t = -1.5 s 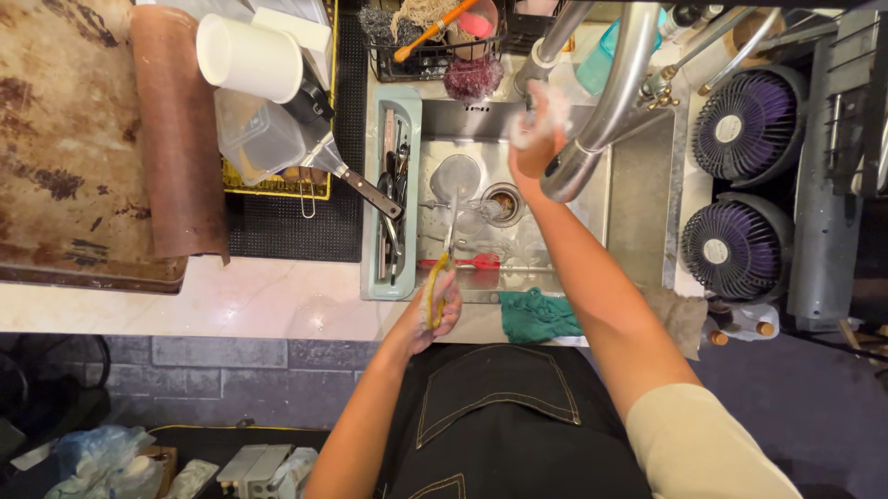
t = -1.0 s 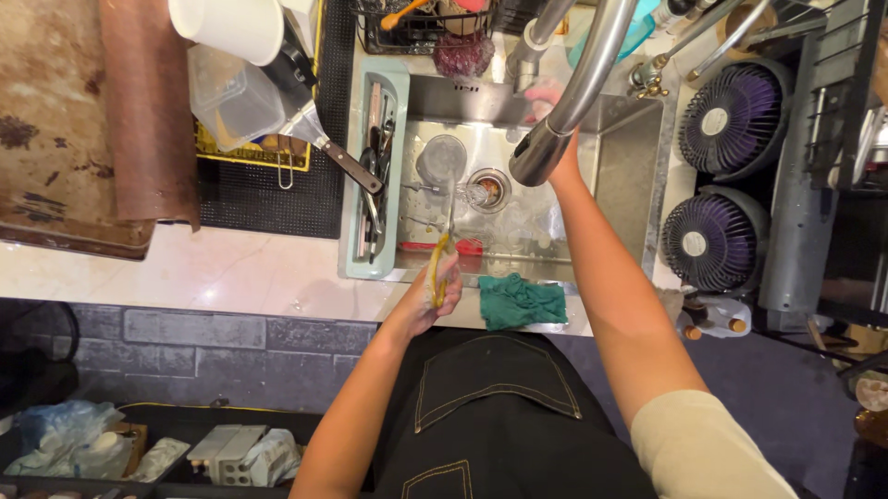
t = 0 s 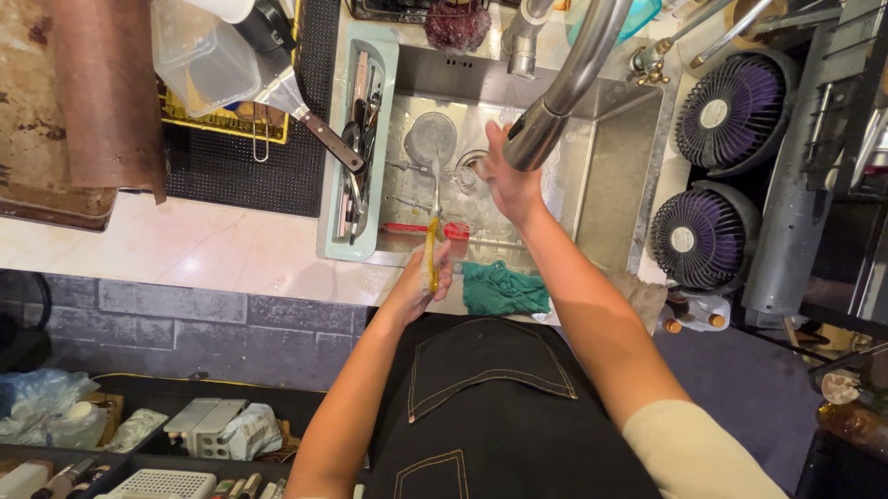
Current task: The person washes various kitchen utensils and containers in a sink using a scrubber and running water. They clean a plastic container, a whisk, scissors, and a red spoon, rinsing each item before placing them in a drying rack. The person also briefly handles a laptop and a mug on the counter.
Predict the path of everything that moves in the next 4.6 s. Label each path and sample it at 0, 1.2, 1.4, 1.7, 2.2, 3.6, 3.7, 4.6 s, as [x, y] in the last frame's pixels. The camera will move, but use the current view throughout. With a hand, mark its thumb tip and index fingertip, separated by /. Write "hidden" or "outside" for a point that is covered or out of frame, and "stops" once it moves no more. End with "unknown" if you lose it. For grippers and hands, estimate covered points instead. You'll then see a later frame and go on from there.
yellow-handled scissors: [434, 225] [442, 229] [446, 231] [438, 236] [440, 220] [498, 169] [495, 171] hidden
left hand: [446, 242]/[444, 260] [454, 251]/[450, 267] [459, 252]/[454, 267] [452, 258]/[448, 270] [454, 238]/[453, 253] [471, 127]/[485, 119] [470, 130]/[477, 121] [511, 161]/[507, 148]
right hand: [493, 126]/[506, 146] [523, 156]/[573, 104] [508, 114]/[585, 76] [526, 153]/[564, 104] [488, 86]/[462, 99] [554, 203]/[523, 196] [555, 206]/[526, 198] [566, 208]/[555, 200]

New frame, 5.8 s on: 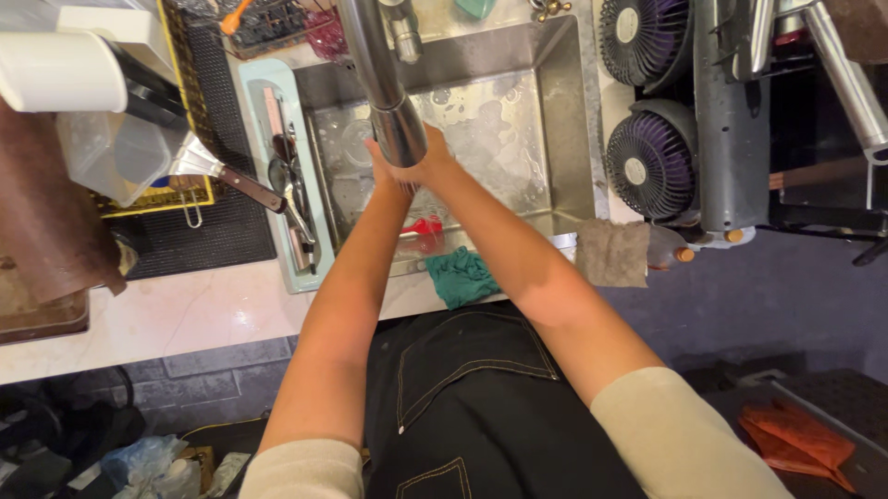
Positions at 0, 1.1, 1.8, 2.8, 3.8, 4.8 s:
yellow-handled scissors: hidden [454, 148] [447, 137] hidden [414, 173] [381, 206]
left hand: [380, 133]/[402, 123] [448, 154]/[451, 145] [439, 145]/[437, 133] [435, 152]/[423, 111] [411, 195]/[408, 169] [395, 251]/[373, 200]
right hand: [371, 149]/[388, 131] [408, 180]/[395, 149] [448, 166]/[447, 156] [390, 138]/[401, 95] [428, 154]/[407, 157] [397, 161]/[410, 167]

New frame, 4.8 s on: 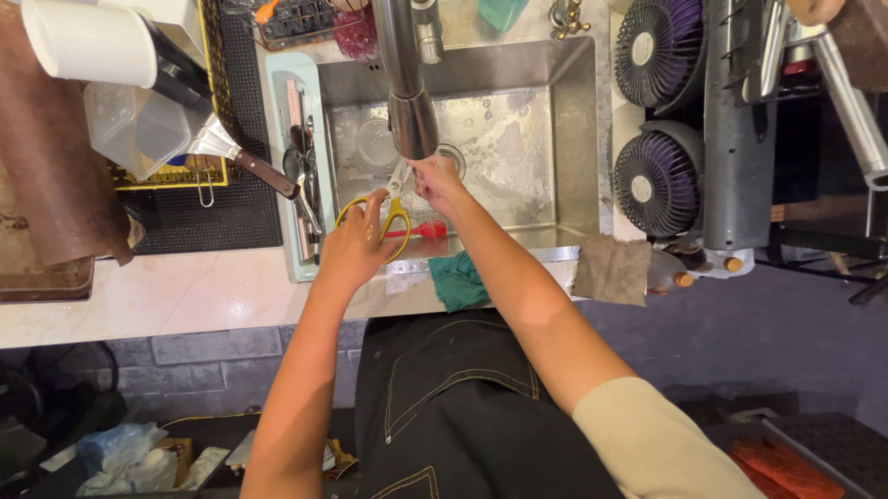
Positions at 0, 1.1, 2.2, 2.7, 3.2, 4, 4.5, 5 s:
yellow-handled scissors: [390, 200] [458, 142] [389, 199] [393, 200] [392, 202] [395, 200] [397, 201] [383, 210]
left hand: [400, 243]/[383, 190] [455, 161]/[451, 124] [396, 233]/[366, 180] [393, 239]/[370, 182] [388, 242]/[369, 186] [399, 239]/[371, 186] [398, 237]/[372, 189] [383, 242]/[358, 195]
right hand: [409, 159]/[421, 166] [506, 161]/[491, 165] [432, 145]/[431, 154] [438, 143]/[435, 154] [441, 146]/[438, 162] [423, 157]/[425, 161] [443, 142]/[435, 155] [428, 148]/[424, 154]

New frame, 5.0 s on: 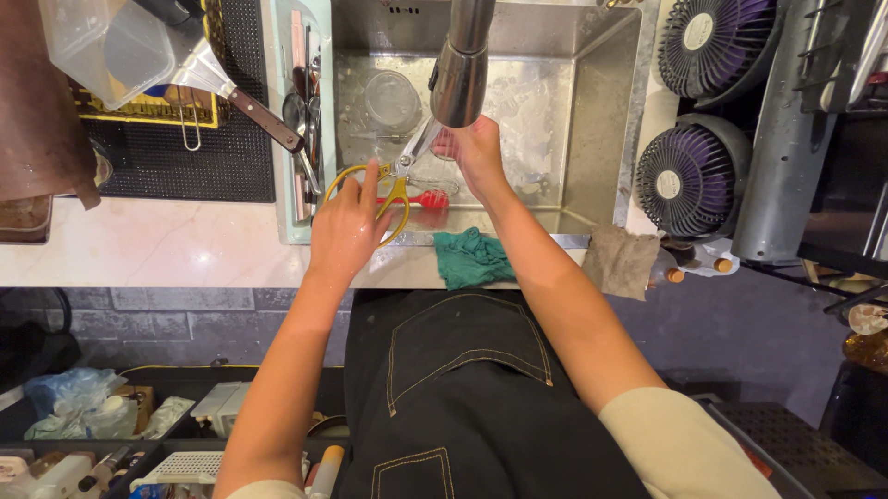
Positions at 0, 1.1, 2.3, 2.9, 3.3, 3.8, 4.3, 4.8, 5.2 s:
yellow-handled scissors: [394, 177] [390, 184] [382, 191] [379, 190] [393, 181] [404, 179] [454, 138] [498, 109] [372, 153]
left hand: [392, 213]/[371, 159] [387, 222]/[365, 167] [370, 229]/[357, 169] [365, 227]/[353, 166] [389, 220]/[370, 161] [404, 218]/[377, 166] [460, 152]/[449, 119] [495, 106]/[493, 93] [386, 191]/[375, 158]
right hand: [449, 114]/[442, 120] [449, 120]/[441, 117] [448, 131]/[453, 125] [445, 130]/[452, 125] [452, 116]/[446, 123] [450, 110]/[439, 121] [482, 97]/[474, 109] [461, 179]/[462, 169] [424, 178]/[419, 134]

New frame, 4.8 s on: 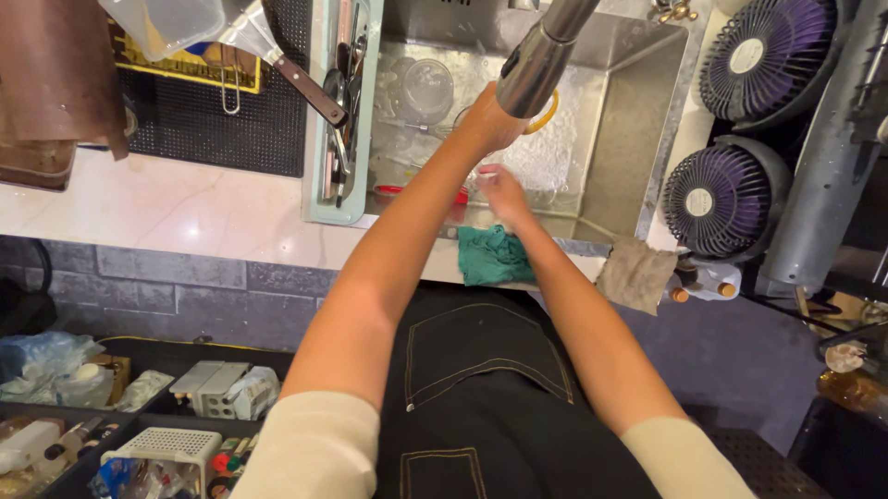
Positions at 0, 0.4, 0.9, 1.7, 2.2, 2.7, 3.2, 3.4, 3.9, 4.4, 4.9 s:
yellow-handled scissors: [538, 111] [419, 139] [332, 152] [330, 123] [341, 124] stops
pair of wire whisk beaters: hidden hidden [438, 150] [459, 158] [470, 135] [478, 138] [463, 119] [463, 124] [480, 113] [451, 116] [454, 127]
left hand: [534, 108]/[533, 95] [421, 178]/[414, 144] [349, 191]/[334, 161] [349, 156]/[349, 134] [460, 153]/[461, 120] [486, 152]/[476, 140] [473, 149]/[461, 153] [479, 150]/[467, 154] [482, 130]/[493, 131] [451, 139]/[458, 139] [462, 147]/[465, 152]
right hand: [484, 177]/[485, 168] [447, 172]/[448, 128] [469, 178]/[466, 146] [463, 184]/[479, 157] [481, 167]/[469, 112] [464, 84]/[466, 82] [471, 104]/[464, 90] [468, 100]/[461, 94] [520, 64]/[517, 52] [479, 88]/[475, 73] [495, 76]/[497, 88]

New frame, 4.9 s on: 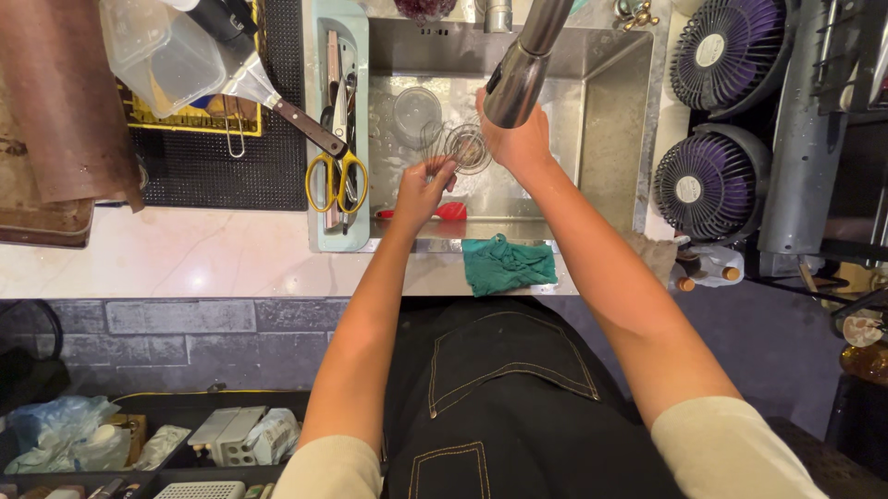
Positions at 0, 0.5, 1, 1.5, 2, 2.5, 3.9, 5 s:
yellow-handled scissors: [337, 158] [337, 158] [337, 158] [337, 158] [337, 158] [337, 158] [336, 153] [302, 259]
pair of wire whisk beaters: [445, 147] [467, 143] [466, 149] [465, 144] [470, 131] [530, 127] [472, 166] [352, 81]
left hand: [455, 164]/[458, 169] [478, 165]/[475, 173] [481, 162]/[479, 169] [471, 166]/[468, 172] [484, 142]/[481, 148] [498, 149]/[505, 126] [357, 187]/[351, 170] [313, 291]/[292, 263]
right hand: [478, 95]/[481, 106] [482, 124]/[492, 117] [457, 111]/[468, 114] [467, 97]/[461, 101] [464, 109]/[491, 56] [528, 104]/[508, 107] [472, 145]/[468, 150] [354, 120]/[366, 110]

